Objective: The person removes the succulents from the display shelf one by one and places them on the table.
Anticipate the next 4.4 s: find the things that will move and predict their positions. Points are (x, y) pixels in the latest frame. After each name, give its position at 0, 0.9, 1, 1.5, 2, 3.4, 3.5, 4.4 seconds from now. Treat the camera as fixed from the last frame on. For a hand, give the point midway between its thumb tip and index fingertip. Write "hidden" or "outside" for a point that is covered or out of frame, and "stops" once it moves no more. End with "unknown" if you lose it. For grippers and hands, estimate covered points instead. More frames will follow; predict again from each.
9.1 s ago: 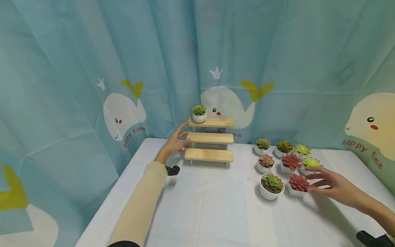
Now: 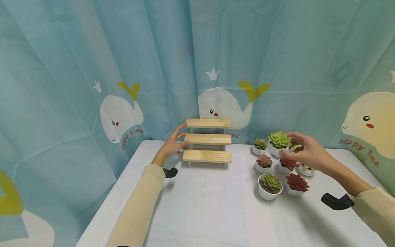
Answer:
green succulent in a small round white pot: (279, 143) (320, 166) (322, 168) (324, 176) (322, 183) (321, 187) stops
right hand: (282, 145) (321, 168) (324, 170) (327, 178) (325, 183) (323, 187) (323, 187) (326, 175)

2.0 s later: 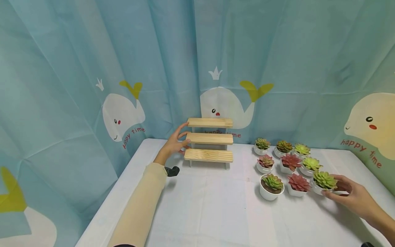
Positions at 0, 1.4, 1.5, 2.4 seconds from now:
right hand: (326, 184) (325, 187) (325, 187) (328, 176)

